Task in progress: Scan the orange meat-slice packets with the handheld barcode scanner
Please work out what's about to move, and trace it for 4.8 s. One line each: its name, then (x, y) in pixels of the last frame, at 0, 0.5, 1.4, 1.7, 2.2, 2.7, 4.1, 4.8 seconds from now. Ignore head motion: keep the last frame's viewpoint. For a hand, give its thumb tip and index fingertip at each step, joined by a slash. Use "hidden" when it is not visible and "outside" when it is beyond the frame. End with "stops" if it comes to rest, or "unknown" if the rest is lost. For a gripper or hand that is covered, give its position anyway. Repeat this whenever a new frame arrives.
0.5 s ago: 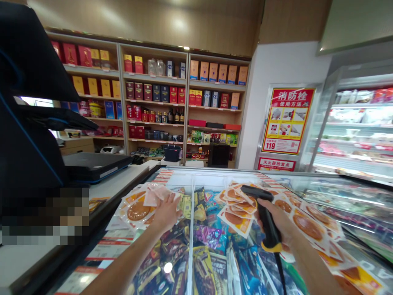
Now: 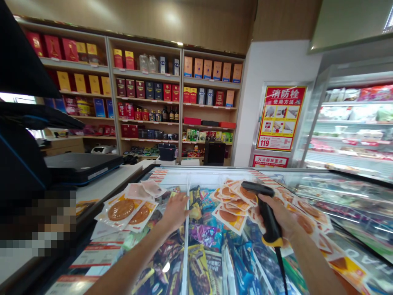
black and yellow barcode scanner: (266, 211) (264, 212) (243, 225) (261, 212) (271, 210) (255, 216) (270, 211) (283, 209)
orange meat-slice packet: (230, 217) (236, 211) (166, 193) (156, 198) stops
orange meat-slice packet: hidden hidden hidden (234, 211) (234, 211) (214, 198) (155, 193) (147, 193)
left hand: (188, 211)/(190, 199) (229, 218)/(231, 219) (156, 188)/(160, 189) (148, 187)/(147, 183) (223, 212)/(225, 213) (198, 195)/(200, 196) (149, 189)/(147, 184) (252, 206)/(253, 196)
right hand: (259, 197)/(259, 206) (258, 197)/(255, 208) (236, 205)/(234, 219) (255, 196)/(253, 204) (265, 195)/(263, 206) (247, 200)/(246, 213) (263, 197)/(263, 208) (278, 194)/(274, 202)

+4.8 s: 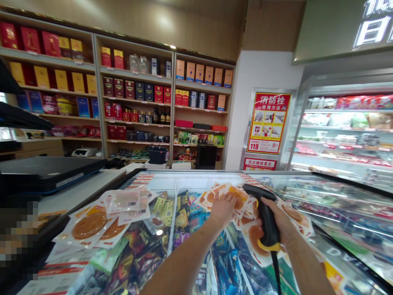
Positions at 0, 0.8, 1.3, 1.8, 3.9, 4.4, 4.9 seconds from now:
black and yellow barcode scanner: (266, 216) (219, 243) (206, 251) (248, 222) (191, 236) (172, 236) (132, 234)
orange meat-slice packet: (236, 197) hidden hidden (128, 205) hidden hidden hidden
orange meat-slice packet: hidden (230, 200) (230, 200) hidden (117, 211) (63, 240) (38, 248)
right hand: (261, 200)/(258, 208) (212, 218)/(209, 238) (199, 224)/(196, 247) (240, 206)/(239, 218) (187, 214)/(183, 230) (165, 216)/(165, 227) (159, 215)/(164, 208)

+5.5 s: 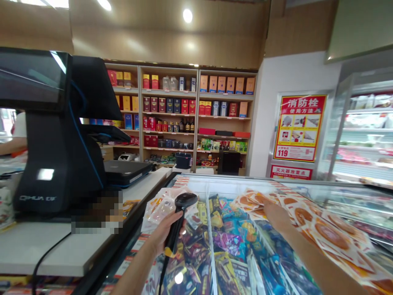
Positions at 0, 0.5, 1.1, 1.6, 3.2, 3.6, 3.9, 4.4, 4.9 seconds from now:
black and yellow barcode scanner: (177, 223) (171, 226) (174, 229) (162, 237) (133, 240) (164, 234) (172, 235) (176, 240) (159, 231)
orange meat-slice packet: (264, 199) (251, 190) (233, 202) (220, 205) (194, 216) stops
orange meat-slice packet: hidden hidden hidden hidden hidden hidden (232, 197) (223, 202) (219, 199)
left hand: (182, 213)/(183, 217) (180, 213)/(183, 215) (182, 220)/(185, 225) (171, 227)/(175, 233) (147, 226)/(143, 239) (175, 220)/(175, 228) (182, 224)/(182, 231) (185, 228)/(187, 236) (172, 219)/(172, 226)
right hand: (270, 208)/(266, 206) (264, 184)/(262, 182) (245, 196)/(243, 194) (230, 196)/(226, 196) (248, 200)/(249, 193) (271, 197)/(267, 197) (244, 193)/(241, 197) (233, 200)/(229, 201) (228, 198)/(224, 200)

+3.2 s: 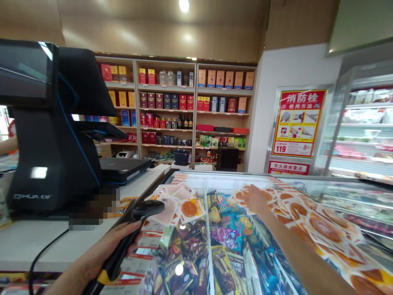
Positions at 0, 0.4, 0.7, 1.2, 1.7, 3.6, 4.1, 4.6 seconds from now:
black and yellow barcode scanner: (129, 236) (160, 230) (168, 231) (171, 236) (155, 227) (174, 224) stops
orange meat-slice packet: hidden hidden (229, 193) (220, 198) (216, 195) (185, 218) stops
left hand: (143, 223)/(139, 235) (171, 217)/(171, 224) (178, 220)/(177, 227) (181, 224)/(183, 232) (167, 216)/(168, 222) (184, 209)/(185, 218) (184, 210)/(184, 218) (182, 210)/(182, 219)
right hand: (245, 195)/(246, 188) (268, 192)/(264, 192) (241, 188)/(238, 193) (230, 196)/(226, 197) (225, 194)/(222, 195) unknown

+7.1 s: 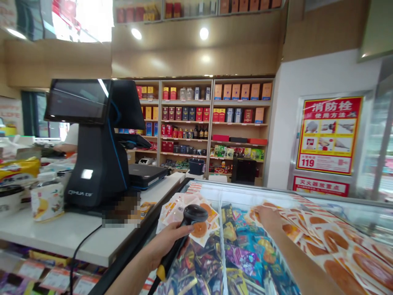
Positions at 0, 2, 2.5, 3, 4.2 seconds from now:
black and yellow barcode scanner: (182, 234) (181, 236) (185, 233) (171, 229) (180, 239)
orange meat-slice packet: (259, 215) (232, 232) (233, 218) (234, 212) (194, 235)
left hand: (192, 225)/(190, 233) (190, 223)/(189, 232) (193, 220)/(194, 231) (182, 216)/(182, 223) (191, 228)/(189, 237)
right hand: (261, 211)/(259, 212) (235, 221)/(236, 222) (240, 215)/(238, 212) (239, 212)/(239, 210) (261, 224)/(256, 218)

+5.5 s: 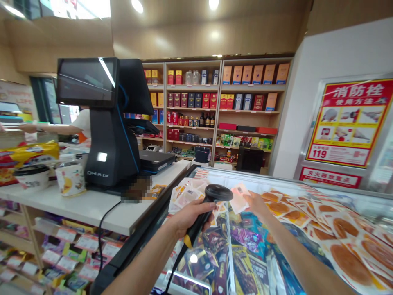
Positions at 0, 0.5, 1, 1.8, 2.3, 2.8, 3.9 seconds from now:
black and yellow barcode scanner: (204, 213) (203, 209) (170, 207) (195, 216) (205, 217) (207, 222) (175, 215)
orange meat-slice packet: (239, 198) (240, 197) (215, 194) (219, 195) stops
orange meat-slice packet: hidden hidden hidden (280, 208) (254, 199) (248, 191) (233, 193)
left hand: (214, 204)/(213, 211) (212, 200)/(210, 211) (182, 199)/(177, 207) (206, 208)/(202, 217) (215, 208)/(212, 218) (216, 214)/(215, 220) (186, 208)/(185, 216)
right hand: (243, 195)/(239, 195) (244, 193)/(240, 193) (223, 195)/(218, 190) (273, 214)/(271, 208) (266, 193)/(262, 197) (261, 187)/(256, 189) (242, 194)/(237, 195)

